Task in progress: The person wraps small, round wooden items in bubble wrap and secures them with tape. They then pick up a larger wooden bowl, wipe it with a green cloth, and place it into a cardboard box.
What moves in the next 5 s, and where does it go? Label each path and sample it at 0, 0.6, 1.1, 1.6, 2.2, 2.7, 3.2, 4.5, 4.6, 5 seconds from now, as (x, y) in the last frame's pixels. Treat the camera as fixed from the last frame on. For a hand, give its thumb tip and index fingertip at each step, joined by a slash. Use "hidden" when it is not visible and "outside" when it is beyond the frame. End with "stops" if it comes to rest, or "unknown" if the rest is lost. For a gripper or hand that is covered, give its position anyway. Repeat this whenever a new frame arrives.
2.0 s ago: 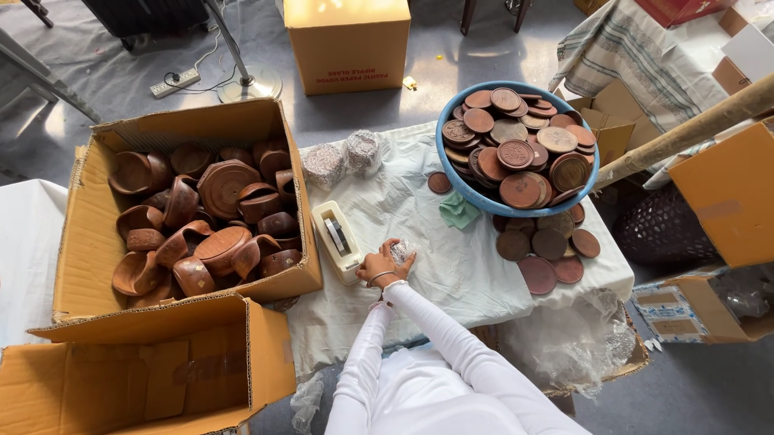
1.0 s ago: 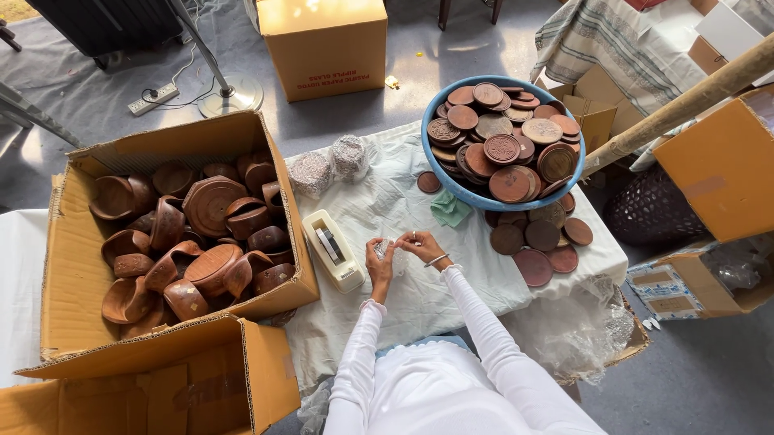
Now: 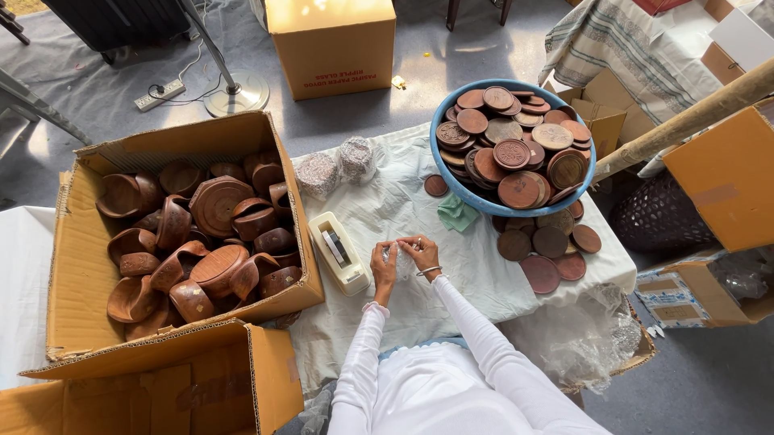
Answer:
small bubble-wrapped bundle: (387, 253) (389, 253) (388, 252) (389, 250) (398, 245) (420, 264) (415, 265) (324, 158) (324, 163) (321, 164)
left hand: (394, 244)/(391, 243) (394, 246)/(392, 243) (395, 244)/(392, 244) (397, 245)/(387, 238) (406, 242)/(392, 230) (427, 275)/(415, 250) (436, 270)/(403, 255) (348, 163)/(327, 135) (340, 166)/(326, 138) (347, 181)/(323, 142)
right hand: (400, 242)/(400, 236) (418, 237)/(416, 238) (401, 246)/(401, 242) (399, 241)/(400, 240) (396, 229)/(403, 237) (416, 235)/(415, 244) stops

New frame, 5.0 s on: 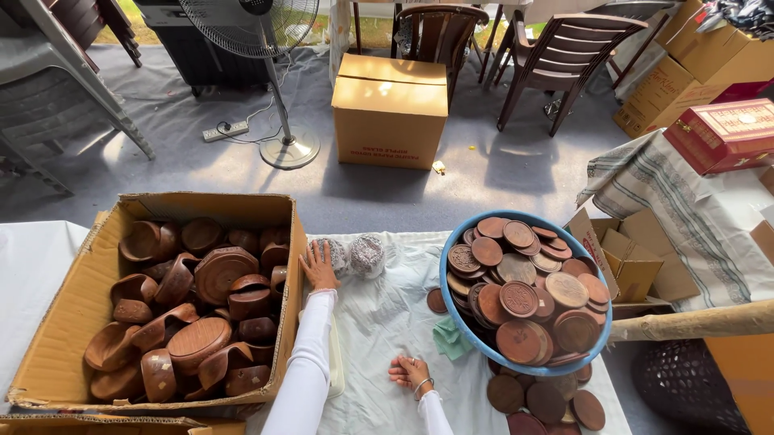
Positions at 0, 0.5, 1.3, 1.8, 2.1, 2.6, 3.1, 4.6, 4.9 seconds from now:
carved octagonal wooden bowl: (226, 274) (226, 274) (226, 274) (226, 274) (226, 274) (226, 274) (233, 273) (401, 341) (394, 351)
green cloth: (451, 338) (451, 338) (451, 338) (451, 338) (451, 338) (451, 338) (451, 338) (442, 325) (441, 321)
left hand: (339, 281)/(324, 238) (335, 265)/(317, 246) outside outside outside (248, 250)/(239, 227) (242, 249)/(240, 244) (418, 363)/(397, 349) (410, 375)/(389, 357)
right hand: (399, 354)/(393, 361) (398, 353)/(392, 361) (396, 356)/(390, 363) (395, 353)/(390, 360) (397, 353)/(391, 360) (402, 351)/(394, 358) (405, 351)/(397, 360) (446, 353)/(458, 334) (441, 341)/(455, 315)

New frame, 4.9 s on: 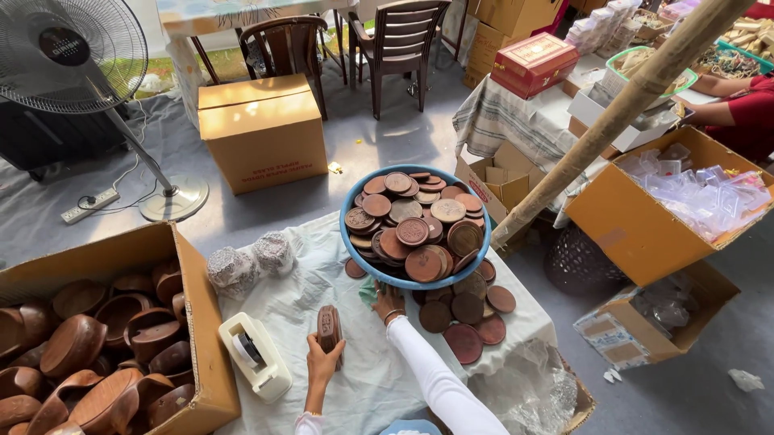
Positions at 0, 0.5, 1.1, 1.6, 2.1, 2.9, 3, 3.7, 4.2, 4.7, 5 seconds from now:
carved octagonal wooden bowl: (328, 327) (339, 324) (343, 352) (332, 361) (337, 339) (337, 335) (334, 340) (334, 342) (325, 337) (330, 326) (326, 333)
green cloth: (370, 291) (374, 297) (326, 328) (321, 347) (344, 306) (347, 306) (346, 309) (341, 307) (337, 305) (337, 291) (325, 324)
left hand: (344, 339)/(322, 333) (348, 330)/(325, 325) (346, 354)/(331, 341) (347, 345)/(337, 329) (354, 350)/(339, 323) (351, 354)/(344, 323) (350, 356)/(343, 324) (340, 345)/(325, 328) (339, 330)/(324, 313) (341, 338)/(325, 327) (335, 330)/(321, 319)
right hand: (371, 304)/(376, 277) (369, 302)/(375, 302) (318, 328)/(314, 315) (321, 341)/(312, 333) (345, 296)/(340, 302) (351, 298)/(343, 303) (352, 301)/(343, 304) (350, 305)/(341, 311) (319, 329)/(314, 320) (339, 283)/(341, 287) (320, 319)/(318, 312)

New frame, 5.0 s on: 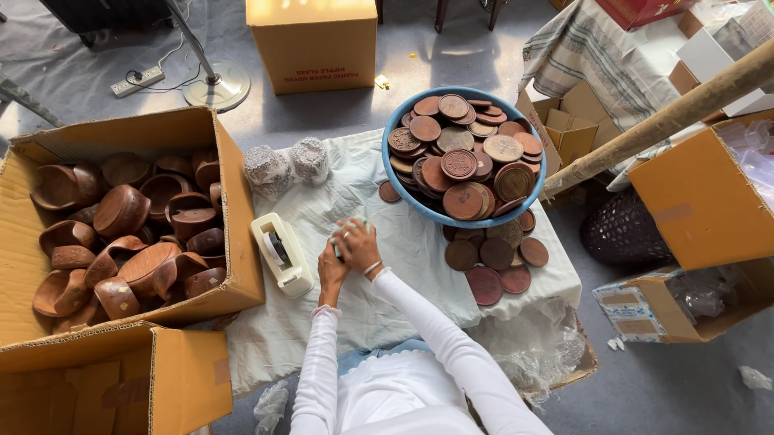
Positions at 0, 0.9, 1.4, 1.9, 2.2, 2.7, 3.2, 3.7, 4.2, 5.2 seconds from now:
green cloth: (343, 243) (336, 247) (360, 230) (342, 262) (375, 232) (338, 256) (343, 250) (371, 238) (341, 257) (340, 252)
left hand: (352, 252)/(339, 239) (350, 264)/(333, 257) (351, 266)/(335, 251) (357, 269)/(341, 250) (360, 273)/(343, 255) (357, 272)/(340, 255) (350, 262)/(333, 252) (362, 269)/(345, 255) (365, 268)/(351, 253) (356, 264)/(343, 253)
right hand: (339, 238)/(338, 231) (339, 236)/(334, 232) (365, 226)/(360, 227) (338, 261)/(332, 253) (381, 228)/(372, 234) (343, 253)/(340, 245) (349, 248)/(351, 236) (377, 234)/(376, 230) (343, 247)/(338, 239) (339, 248)/(338, 239)

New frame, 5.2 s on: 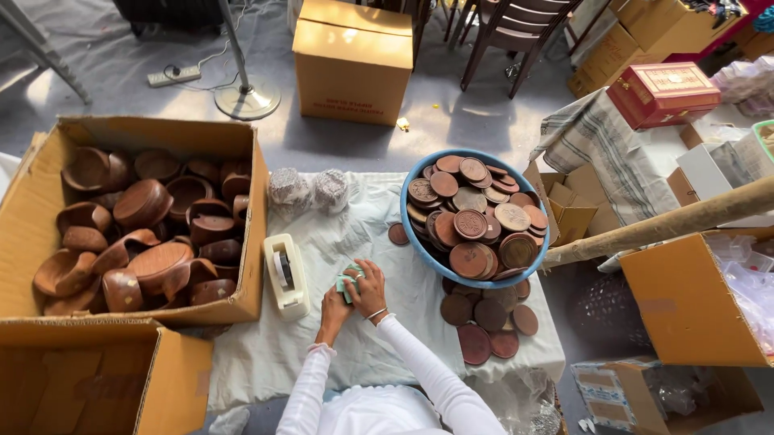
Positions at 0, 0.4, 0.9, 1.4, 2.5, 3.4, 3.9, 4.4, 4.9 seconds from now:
carved octagonal wooden bowl: (348, 289) (362, 284) (364, 286) (341, 284) (349, 290) (347, 284) (362, 283) (353, 284) (363, 278)
green cloth: (346, 284) (376, 269) (372, 272) (350, 276) (354, 275) (349, 271) (350, 274) (351, 276) (375, 258)
right hand: (346, 280)/(347, 270) (384, 266)/(375, 266) (381, 268)/(375, 272) (354, 279)/(350, 267) (357, 268)/(356, 263) (348, 271)/(347, 265) (382, 262)/(372, 263) (348, 274)/(349, 266) (378, 257)/(376, 251)

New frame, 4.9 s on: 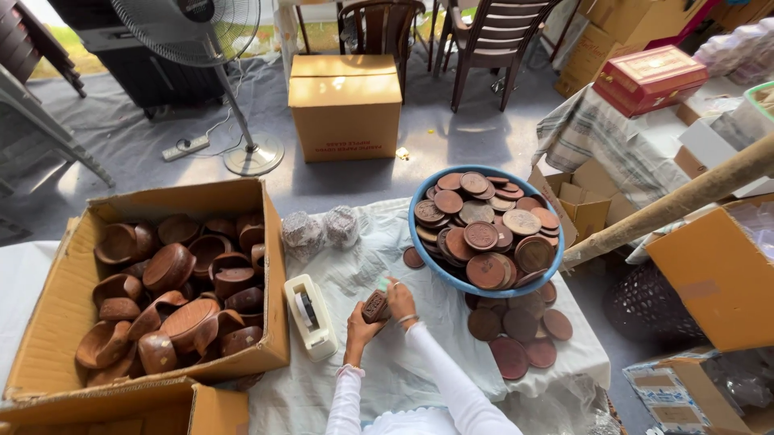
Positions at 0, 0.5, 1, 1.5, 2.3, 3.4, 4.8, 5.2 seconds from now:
carved octagonal wooden bowl: (376, 307) (378, 306) (366, 319) (370, 312) (365, 319) (363, 313) (376, 315) (380, 312)
green cloth: (385, 285) (389, 284) (361, 316) (380, 300) (368, 310) (367, 293) (378, 305) (391, 293)
left hand: (386, 319)/(371, 306) (384, 322)/(371, 307) (370, 313)/(359, 302) (380, 323)/(362, 312) (380, 327)/(360, 318) (376, 323)/(355, 317) (384, 320)/(370, 305) (388, 327)/(374, 310)
right hand: (388, 284)/(385, 279) (394, 280)/(390, 282) (368, 309)/(366, 303) (382, 289)/(376, 291) (367, 301)/(367, 296) (366, 286)/(368, 286) (384, 295)/(381, 289) (392, 288)/(383, 291)

